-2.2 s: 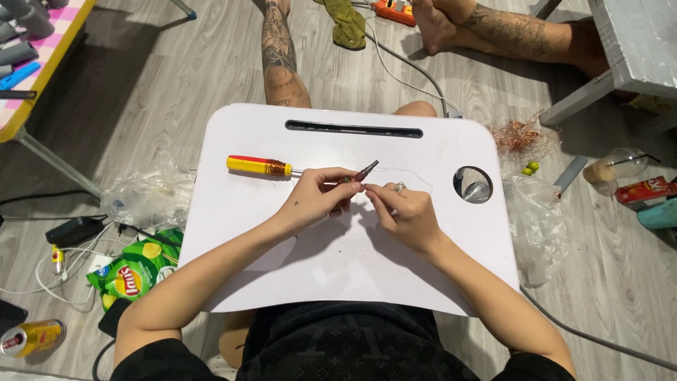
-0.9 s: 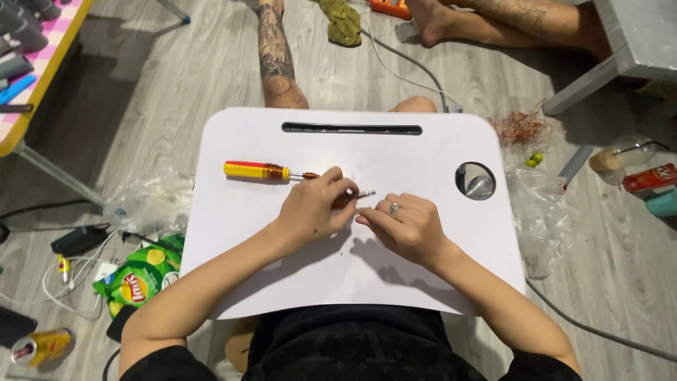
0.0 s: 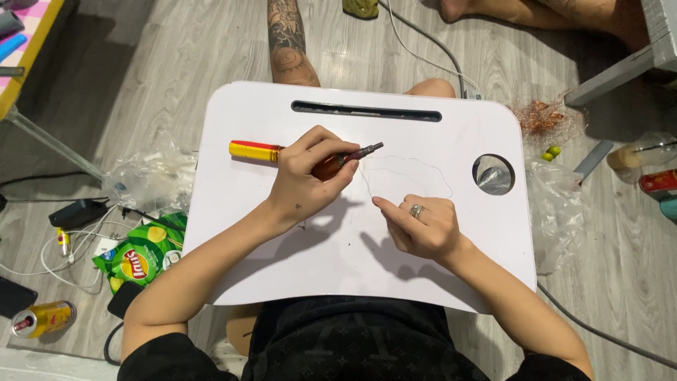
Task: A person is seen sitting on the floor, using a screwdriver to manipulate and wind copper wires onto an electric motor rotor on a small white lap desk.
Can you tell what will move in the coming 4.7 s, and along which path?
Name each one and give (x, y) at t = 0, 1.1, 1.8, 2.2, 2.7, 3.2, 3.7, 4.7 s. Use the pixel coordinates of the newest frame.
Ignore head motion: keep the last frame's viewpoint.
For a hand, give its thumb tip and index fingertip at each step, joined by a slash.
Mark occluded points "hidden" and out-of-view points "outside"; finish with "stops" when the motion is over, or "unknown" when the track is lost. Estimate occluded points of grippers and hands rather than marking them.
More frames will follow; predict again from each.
copper-wound motor rotor: (332, 164) (336, 172) (352, 210) (337, 180) (342, 180) (344, 184) (354, 208) (350, 197)
left hand: (354, 157)/(357, 146) (356, 171)/(347, 161) (367, 223)/(362, 194) (356, 181)/(357, 170) (360, 183)/(361, 175) (363, 190)/(363, 179) (366, 219)/(366, 191) (368, 205)/(365, 178)
right hand: (391, 203)/(376, 200) (382, 196)/(371, 196) (383, 186)/(383, 188) (376, 196)/(378, 198) (378, 196)/(371, 195) (384, 197)/(375, 195) (386, 186)/(379, 186) (385, 185)/(380, 189)

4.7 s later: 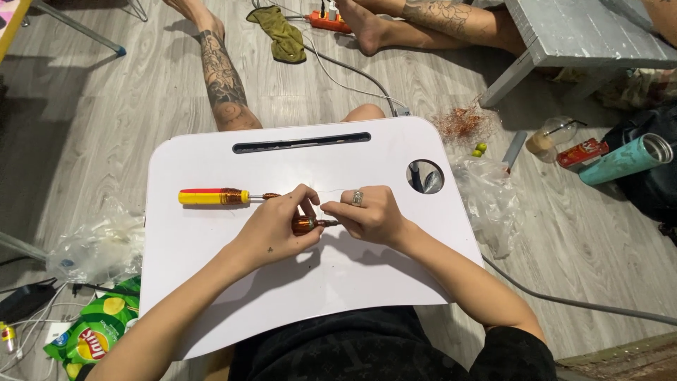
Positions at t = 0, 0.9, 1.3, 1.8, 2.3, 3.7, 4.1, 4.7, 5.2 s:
copper-wound motor rotor: (303, 224) (295, 221) (306, 241) (294, 226) (294, 208) (314, 254) (298, 224) (306, 236) (307, 237)
left hand: (320, 228)/(313, 204) (321, 222)/(320, 214) (318, 245)/(319, 223) (320, 230)/(321, 218) (310, 207)/(306, 189) (327, 263)/(328, 235) (298, 226)/(307, 209) (309, 241)/(309, 226) (326, 241)/(322, 227)
right hand: (330, 207)/(328, 211) (326, 219)/(326, 222) (328, 224)/(337, 226) (329, 226)/(326, 231) (327, 234)/(319, 233) (331, 230)/(330, 233) (327, 238)/(322, 240) (324, 233)/(327, 234) (326, 225)/(327, 221)

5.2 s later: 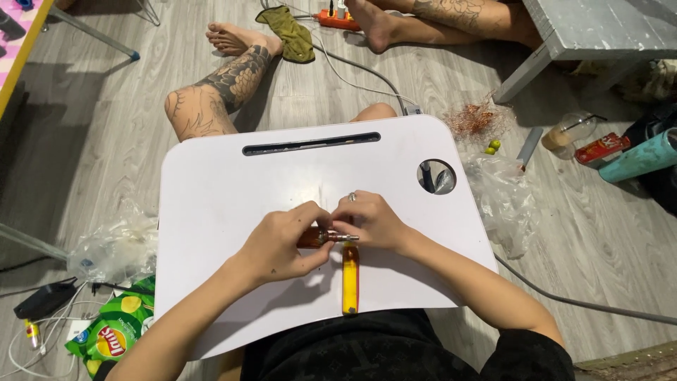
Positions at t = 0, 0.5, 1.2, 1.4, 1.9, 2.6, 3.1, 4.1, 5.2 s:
copper-wound motor rotor: (313, 237) (309, 204) (310, 243) (312, 238) (308, 216) (314, 255) (305, 230) (288, 198) (290, 195)
yellow and red screwdriver: (350, 265) (350, 265) (350, 265) (350, 265) (365, 233) (381, 198) (367, 209) (366, 216) (358, 199)
left hand: (332, 241)/(327, 227) (318, 212)/(309, 201) (324, 250)/(327, 242) (321, 240)/(322, 228) (320, 215)/(319, 207) (322, 258)/(330, 233) (304, 232)/(310, 217) (291, 194)/(292, 179) (304, 192)/(304, 190)
right hand: (332, 225)/(334, 221) (329, 224)/(326, 222) (328, 233)/(340, 231) (328, 227)/(343, 230) (333, 229)/(327, 227) (335, 209)/(335, 212) (337, 213)/(338, 212) (333, 221)/(330, 220) (359, 191)/(358, 196)

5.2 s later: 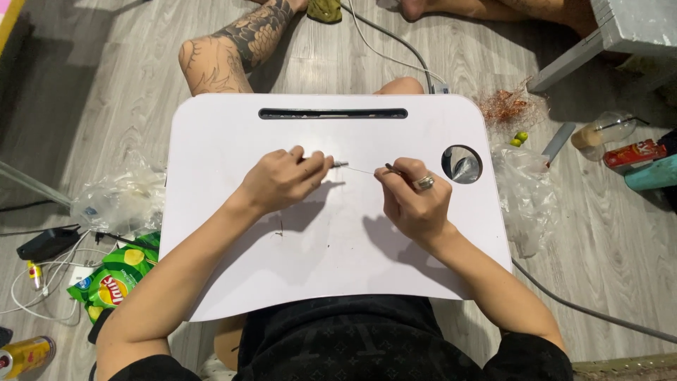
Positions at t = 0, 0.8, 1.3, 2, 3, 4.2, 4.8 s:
copper-wound motor rotor: (306, 165) (327, 192) (311, 179) (333, 214) (317, 176) (336, 199) (326, 184)
yellow and red screwdriver: (407, 180) (404, 198) (414, 199) (414, 195) (415, 193) (417, 185) (401, 202)
left hand: (321, 163)/(322, 161) (345, 199)/(337, 178) (321, 175)/(317, 169) (345, 218)/(338, 210) (335, 180)/(326, 170) (341, 203)/(346, 201) (348, 188)/(330, 176)
right hand: (382, 168)/(380, 174) (357, 203)/(363, 210) (355, 197)/(355, 204) (357, 184)/(355, 191) (359, 182)/(355, 185) (359, 184)/(361, 177) (345, 207)/(347, 200)

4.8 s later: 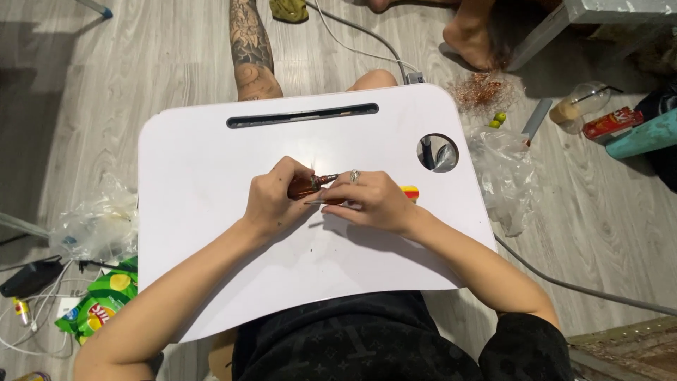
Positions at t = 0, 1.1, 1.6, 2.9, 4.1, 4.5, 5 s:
copper-wound motor rotor: (304, 186) (306, 186) (314, 208) (309, 189) (314, 179) (309, 177) (310, 174)
yellow and red screwdriver: (379, 197) (386, 185) (382, 183) (376, 186) (372, 186) (375, 173) (376, 177)
left hand: (327, 188)/(307, 178) (321, 184)/(322, 170) (336, 208)/(341, 206) (318, 198)/(313, 179) (311, 181)/(309, 171) (310, 183)/(307, 167) (308, 177)/(309, 166)
right hand: (325, 208)/(325, 200) (340, 200)/(333, 203) (331, 188)/(337, 174) (340, 189)/(335, 180) (334, 195)/(340, 186) (340, 189)/(345, 181) (345, 186)/(347, 180)

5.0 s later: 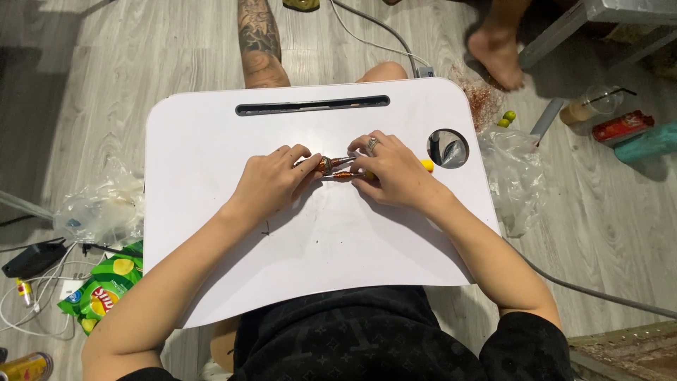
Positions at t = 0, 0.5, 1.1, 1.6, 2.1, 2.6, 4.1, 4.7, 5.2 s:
yellow and red screwdriver: (385, 171) (380, 175) (382, 166) (380, 172) (384, 160) (389, 161) (387, 165) (388, 165) (394, 151)
left hand: (317, 169)/(318, 158) (312, 186)/(315, 162) (312, 174)/(314, 151) (320, 175)/(311, 157) (325, 184)/(323, 164) (313, 167)/(312, 145) (319, 175)/(319, 156) (313, 171)/(321, 151) (315, 168)/(328, 152)
right hand: (354, 179)/(356, 173) (349, 182)/(352, 173) (351, 175)/(349, 173) (346, 176)/(348, 171) (358, 160)/(364, 163) (363, 166)/(360, 162) (357, 172)/(360, 161) (359, 174)/(361, 171) (362, 154)/(368, 152)

